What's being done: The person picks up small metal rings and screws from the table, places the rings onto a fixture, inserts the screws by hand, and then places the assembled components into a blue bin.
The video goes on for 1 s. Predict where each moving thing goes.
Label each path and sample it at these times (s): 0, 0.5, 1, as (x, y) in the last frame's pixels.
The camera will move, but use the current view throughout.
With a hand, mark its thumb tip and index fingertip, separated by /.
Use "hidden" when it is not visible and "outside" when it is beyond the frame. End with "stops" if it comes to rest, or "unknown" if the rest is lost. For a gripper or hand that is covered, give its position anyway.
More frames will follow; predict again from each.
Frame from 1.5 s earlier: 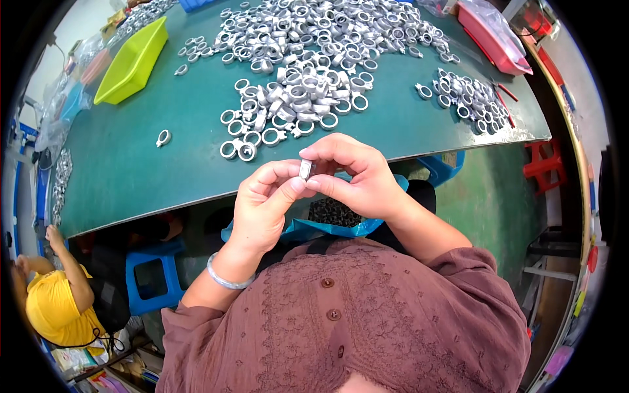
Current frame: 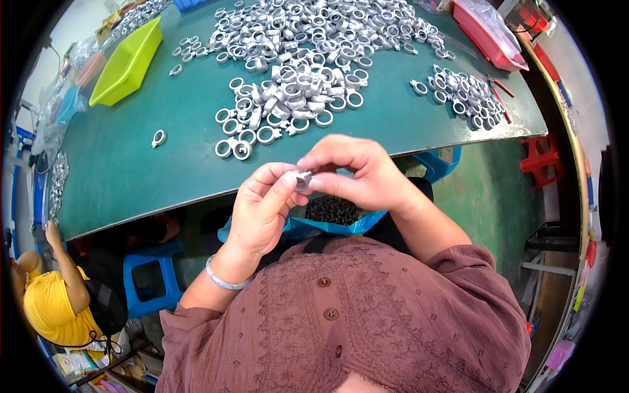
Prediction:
silver metal ring: (303, 182) (280, 199) (282, 199)
silver metal ring: hidden (314, 94) (299, 166)
left hand: (288, 176)/(297, 169) (275, 164)/(296, 164) (280, 161)/(297, 164)
right hand: (316, 177)/(305, 163) (314, 102)/(313, 82) (311, 178)/(300, 153)

